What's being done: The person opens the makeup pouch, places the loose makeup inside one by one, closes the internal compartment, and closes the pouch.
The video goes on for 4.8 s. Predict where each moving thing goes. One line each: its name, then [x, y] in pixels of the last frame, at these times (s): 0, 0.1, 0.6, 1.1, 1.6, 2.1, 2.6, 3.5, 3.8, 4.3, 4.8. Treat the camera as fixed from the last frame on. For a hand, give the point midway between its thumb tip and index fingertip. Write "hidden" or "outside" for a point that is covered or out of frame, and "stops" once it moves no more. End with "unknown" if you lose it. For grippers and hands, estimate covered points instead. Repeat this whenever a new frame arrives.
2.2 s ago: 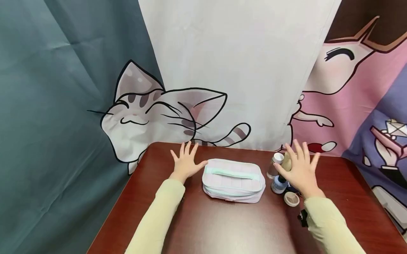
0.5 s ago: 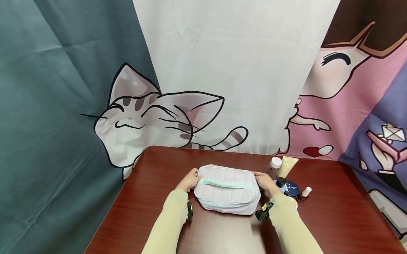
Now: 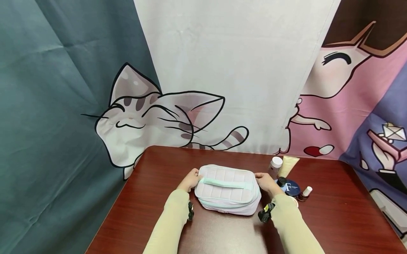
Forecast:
pale lilac makeup pouch with mint lining: [228, 190] [228, 190] [227, 187] [227, 187] [227, 187] [228, 187] [229, 185] [233, 182] stops
left hand: [201, 176] [202, 176] [200, 177] [200, 176] [199, 176] [199, 176] [199, 175] [205, 173] [207, 185] stops
right hand: [252, 180] [253, 180] [257, 175] [263, 181] [265, 185] [263, 192] [259, 202] [249, 202] [249, 201] [243, 202] [232, 203]

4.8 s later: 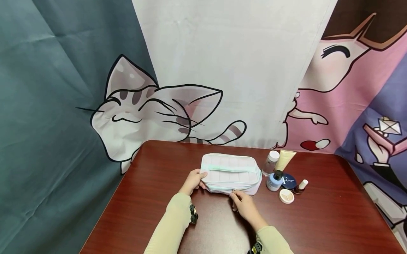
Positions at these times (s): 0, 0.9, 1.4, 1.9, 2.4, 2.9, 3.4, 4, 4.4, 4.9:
left hand: [206, 176] [206, 176] [205, 176] [205, 183] [216, 200] [211, 193] [210, 190] [200, 187] [197, 182] [198, 171]
right hand: [230, 197] [213, 197] [210, 196] [245, 187] [241, 185] [241, 184] [239, 184] [241, 184] [241, 183] [243, 186]

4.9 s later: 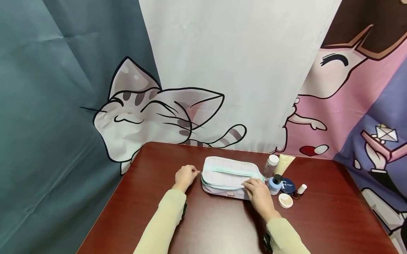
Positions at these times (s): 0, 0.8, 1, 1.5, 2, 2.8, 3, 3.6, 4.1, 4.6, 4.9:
left hand: [197, 173] [204, 165] [207, 165] [207, 165] [203, 170] [205, 159] [206, 158] [208, 156] [205, 153] stops
right hand: [242, 189] [245, 196] [246, 196] [244, 198] [243, 190] [248, 157] [254, 158] [279, 165] [299, 196] [303, 186] [306, 183]

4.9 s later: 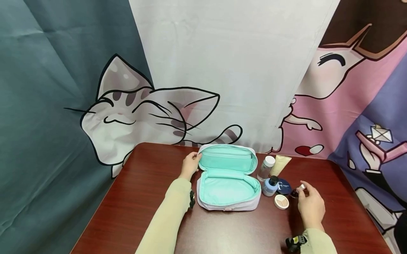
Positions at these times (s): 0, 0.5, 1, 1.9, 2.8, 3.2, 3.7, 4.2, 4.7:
small dark bottle with white cap: [298, 191] [261, 155] [224, 151] [223, 165] [222, 167] [224, 163] [222, 158] [217, 160] [213, 162]
left hand: [201, 154] [202, 154] [203, 154] [207, 156] stops
right hand: [302, 185] [265, 149] [225, 151] [222, 163] [221, 164] [224, 160] [224, 156] [218, 159] [214, 160]

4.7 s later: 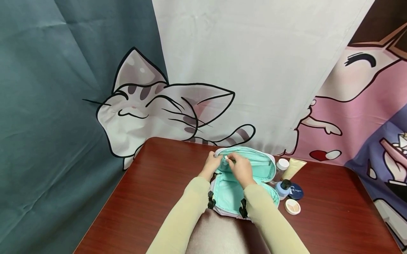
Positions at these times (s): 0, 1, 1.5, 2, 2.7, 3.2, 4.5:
small round white and beige compact: [293, 207] [293, 207] [293, 207] [293, 207] [294, 208] [299, 209] [276, 159]
right hand: [226, 159] [227, 165] [260, 163] [306, 194] [296, 208] [301, 207] [279, 157]

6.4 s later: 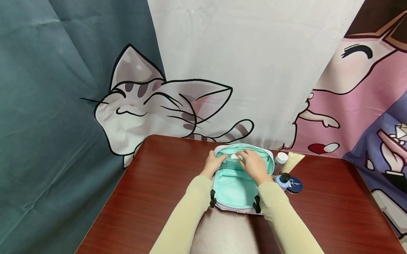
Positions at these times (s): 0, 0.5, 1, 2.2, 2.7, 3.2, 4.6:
round navy compact with letter F: [294, 185] [294, 185] [294, 185] [294, 185] [295, 185] [298, 186] [291, 146]
right hand: [236, 158] [236, 162] [238, 163] [311, 162] [298, 183] [301, 186] [297, 146]

